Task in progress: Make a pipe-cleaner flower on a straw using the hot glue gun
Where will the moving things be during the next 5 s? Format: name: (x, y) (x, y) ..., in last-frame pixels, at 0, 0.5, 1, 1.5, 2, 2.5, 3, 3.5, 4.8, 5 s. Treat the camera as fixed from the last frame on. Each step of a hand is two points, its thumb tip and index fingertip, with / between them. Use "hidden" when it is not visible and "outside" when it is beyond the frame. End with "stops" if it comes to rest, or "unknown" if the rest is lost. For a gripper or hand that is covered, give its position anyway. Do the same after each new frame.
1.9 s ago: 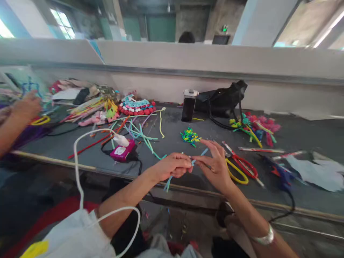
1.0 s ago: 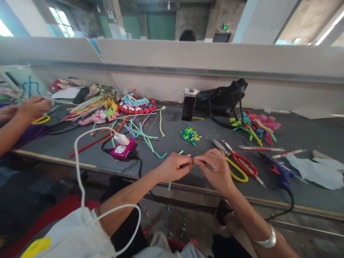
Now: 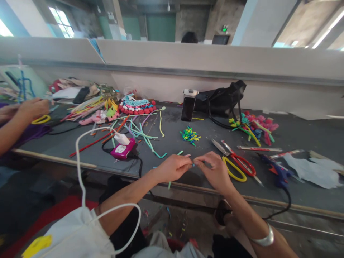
left hand: (191, 166)/(190, 173) (189, 166)/(192, 168) (191, 161)/(190, 164) (190, 165)/(194, 170) (191, 166)/(193, 166) (188, 159)/(189, 161) (191, 161)/(192, 163) (187, 163)/(189, 166) (190, 165)/(191, 169) (191, 167)/(192, 170)
right hand: (195, 161)/(194, 164) (194, 161)/(193, 164) (193, 161)/(190, 167) (196, 163)/(195, 166) (196, 159)/(194, 163) (190, 165)/(188, 168) (195, 158)/(194, 162) (194, 161)/(192, 165) (194, 159)/(193, 163) (193, 162)/(194, 169)

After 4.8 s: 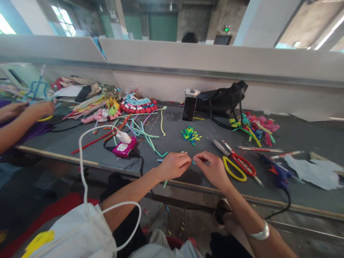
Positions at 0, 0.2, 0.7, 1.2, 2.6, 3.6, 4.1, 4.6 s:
left hand: (191, 164)/(192, 168) (192, 165)/(193, 168) (190, 158)/(191, 159) (190, 164)/(191, 164) (190, 163)/(187, 165) (194, 163)/(192, 164) (192, 166)/(196, 160) (193, 163)/(189, 165)
right hand: (195, 158)/(194, 162) (195, 161)/(196, 167) (199, 153)/(196, 161) (194, 160)/(195, 168) (193, 164)/(193, 170) (196, 164)/(196, 169) (197, 160)/(199, 167) (194, 167)/(193, 172)

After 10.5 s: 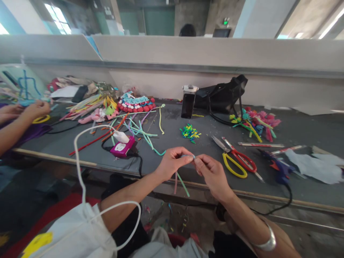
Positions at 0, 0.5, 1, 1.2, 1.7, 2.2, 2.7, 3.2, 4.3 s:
light blue pipe cleaner: (193, 158) (194, 158) (195, 157) (195, 157) (193, 158) (195, 156) (193, 157) (193, 159) (161, 152)
mint green pipe cleaner: (180, 178) (180, 178) (180, 178) (180, 178) (180, 178) (180, 178) (180, 178) (180, 178) (175, 168)
left hand: (194, 158)/(194, 159) (195, 159)/(195, 161) (196, 157)/(195, 159) (196, 158)/(196, 160) (195, 159)/(193, 160) (196, 157)/(195, 159) (195, 159)/(193, 160) (193, 159)/(194, 160) (167, 135)/(167, 138)
right hand: (196, 159)/(195, 168) (197, 160)/(197, 168) (200, 158)/(199, 167) (199, 158)/(197, 166) (196, 160)/(197, 168) (200, 157)/(198, 166) (195, 160)/(196, 168) (197, 158)/(197, 168) (174, 181)/(172, 169)

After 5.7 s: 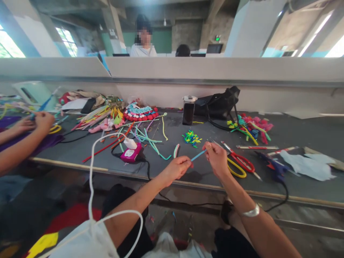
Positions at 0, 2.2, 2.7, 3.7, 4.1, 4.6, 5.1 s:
light blue pipe cleaner: (197, 156) (186, 163) (185, 160) (185, 153) stops
blue hot glue gun: (275, 167) (286, 166) (269, 147) (228, 160) stops
left hand: (193, 162)/(192, 167) (197, 150)/(198, 154) (195, 146)/(197, 148) (195, 146)/(193, 151) (196, 148)/(194, 152) stops
right hand: (208, 142)/(204, 149) (285, 166)/(295, 165) (269, 149)/(269, 146) (220, 165)/(218, 165) (220, 166)/(220, 167) stops

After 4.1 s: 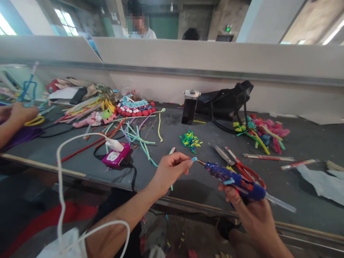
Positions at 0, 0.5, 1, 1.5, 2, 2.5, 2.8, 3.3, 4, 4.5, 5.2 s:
blue hot glue gun: (238, 182) (237, 182) (236, 181) (236, 181) (237, 181) (236, 181) (236, 181) (238, 182) (241, 182) (237, 182) (247, 171)
right hand: (225, 189)/(224, 187) (225, 189)/(224, 189) (225, 189)/(224, 188) (225, 187)/(225, 189) (226, 188)/(225, 186) (225, 189)/(224, 186) (225, 189)/(224, 186) (227, 188)/(225, 186) (229, 188)/(227, 187) (226, 188)/(224, 187) (237, 177)/(233, 178)

